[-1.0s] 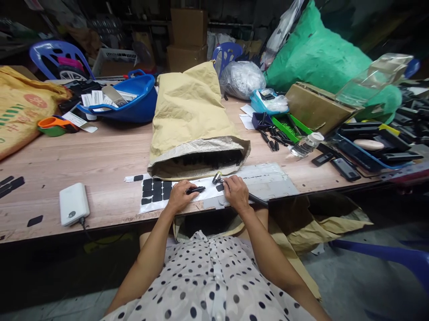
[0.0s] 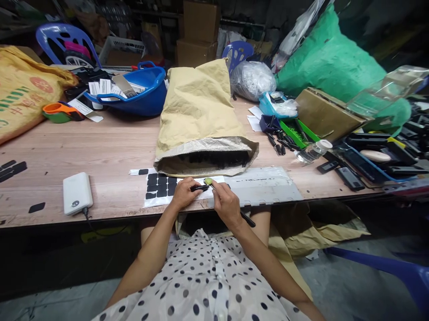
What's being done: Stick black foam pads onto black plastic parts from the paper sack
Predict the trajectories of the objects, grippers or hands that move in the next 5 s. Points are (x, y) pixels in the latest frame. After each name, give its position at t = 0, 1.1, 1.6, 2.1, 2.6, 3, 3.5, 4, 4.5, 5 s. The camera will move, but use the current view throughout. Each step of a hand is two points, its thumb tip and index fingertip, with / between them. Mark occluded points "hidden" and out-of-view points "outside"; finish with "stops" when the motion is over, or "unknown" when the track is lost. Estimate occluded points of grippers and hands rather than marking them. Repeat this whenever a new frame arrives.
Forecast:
small mallet with yellow tip and black handle: (230, 203) (238, 191) (239, 191) (238, 191) (238, 191) (238, 192) (233, 199) (225, 205) (231, 200) (238, 197)
black plastic part: (199, 188) (217, 212) hidden hidden hidden hidden hidden hidden hidden hidden
left hand: (200, 190)/(202, 187) (214, 213)/(217, 213) (205, 226)/(209, 225) (185, 158)/(184, 159) unknown
right hand: (215, 191)/(207, 181) (226, 184)/(219, 176) (225, 184)/(219, 176) (225, 184)/(219, 176) (225, 184)/(219, 176) (224, 183)/(219, 176) (220, 184)/(214, 180) (208, 189)/(202, 183) (219, 184)/(213, 178) (224, 182)/(220, 177)

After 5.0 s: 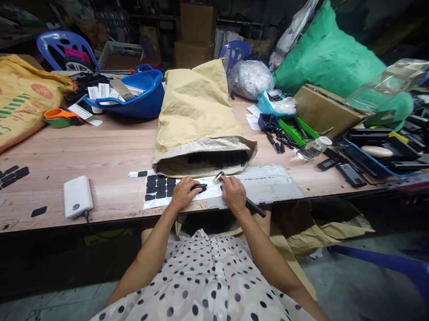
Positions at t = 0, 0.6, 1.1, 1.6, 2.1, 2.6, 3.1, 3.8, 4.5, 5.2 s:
small mallet with yellow tip and black handle: (239, 196) (238, 195) (238, 195) (238, 196) (238, 195) (239, 196) (224, 203) (228, 204) (244, 193) (243, 193)
black plastic part: (198, 187) (211, 224) hidden hidden hidden hidden hidden hidden hidden hidden
left hand: (199, 188)/(201, 185) (210, 226)/(212, 228) (205, 181)/(205, 182) unknown
right hand: (224, 182)/(220, 177) (223, 182)/(220, 178) (223, 183)/(219, 178) (222, 182)/(220, 178) (222, 182)/(219, 177) (224, 180)/(220, 176) (206, 188)/(200, 182) (213, 187)/(207, 183) (228, 179)/(226, 176) (227, 180)/(225, 176)

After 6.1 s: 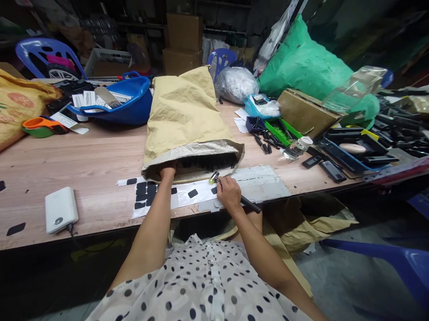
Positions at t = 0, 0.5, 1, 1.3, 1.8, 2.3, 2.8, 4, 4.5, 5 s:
small mallet with yellow tip and black handle: (235, 194) (235, 194) (227, 200) (219, 207) (222, 205) (234, 198) stops
right hand: (219, 183)/(216, 179) (220, 183)/(218, 179) (214, 187)/(209, 181) (203, 194)/(195, 185) (205, 192)/(199, 184) (219, 185)/(213, 179) stops

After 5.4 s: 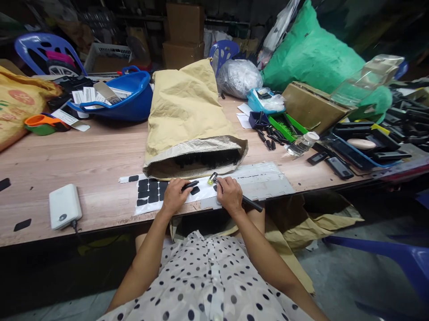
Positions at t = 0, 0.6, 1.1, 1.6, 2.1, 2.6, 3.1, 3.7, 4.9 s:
small mallet with yellow tip and black handle: (235, 194) (230, 199) (218, 203) (222, 203) (234, 194) stops
black plastic part: (190, 185) (192, 187) (190, 189) (192, 188) (195, 189) (194, 189) (212, 224) hidden hidden
left hand: (188, 186)/(189, 183) (194, 189)/(194, 186) (194, 190)/(195, 187) (194, 191)/(196, 187) (196, 191)/(197, 187) (195, 190)/(196, 188) (212, 227)/(214, 225) (212, 213)/(214, 216) (190, 193)/(191, 190)
right hand: (219, 184)/(215, 179) (216, 185)/(210, 179) (202, 191)/(195, 183) (207, 189)/(200, 183) (219, 182)/(214, 178) stops

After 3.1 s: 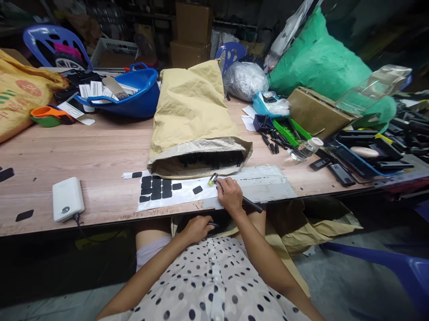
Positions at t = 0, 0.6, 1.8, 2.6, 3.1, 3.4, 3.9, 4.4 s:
small mallet with yellow tip and black handle: (235, 195) (235, 195) (234, 195) (224, 203) (225, 203) (229, 202) (238, 195) (237, 195)
black plastic part: hidden hidden (193, 187) (194, 188) (196, 188) (197, 189) (197, 189) (212, 210)
left hand: (212, 227)/(213, 225) (213, 213)/(214, 216) (192, 192)/(192, 189) (198, 191)/(198, 188) (198, 191)/(199, 189) (197, 192)/(198, 189) (198, 191)/(199, 187) (210, 212)/(212, 211)
right hand: (219, 184)/(215, 179) (219, 184)/(215, 179) (218, 184)/(215, 179) (207, 188)/(201, 182) (210, 188)/(203, 182) (214, 186)/(208, 181) (222, 182)/(219, 178) (221, 182)/(219, 178)

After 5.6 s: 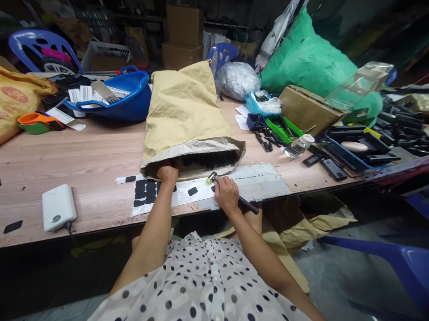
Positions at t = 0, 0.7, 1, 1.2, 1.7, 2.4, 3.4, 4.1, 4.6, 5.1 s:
small mallet with yellow tip and black handle: (232, 194) (234, 195) (228, 198) (219, 205) (219, 205) (235, 195) (232, 195) stops
black plastic part: hidden (195, 190) (195, 189) (192, 190) (193, 189) (197, 190) (212, 225) hidden hidden hidden
black plastic part: hidden hidden hidden hidden hidden hidden hidden hidden (185, 166) (195, 190)
left hand: (179, 166)/(176, 167) (193, 193)/(194, 189) (193, 192)/(194, 189) (194, 192)/(194, 190) (194, 192)/(194, 190) (196, 193)/(197, 187) (209, 228)/(213, 226) (186, 167)/(188, 169) (187, 167)/(183, 168) (193, 193)/(195, 189)
right hand: (217, 183)/(214, 178) (218, 182)/(215, 178) (215, 184)/(210, 177) (203, 190)/(196, 184) (204, 190)/(197, 184) (220, 179)/(216, 175) (216, 181)/(214, 177) stops

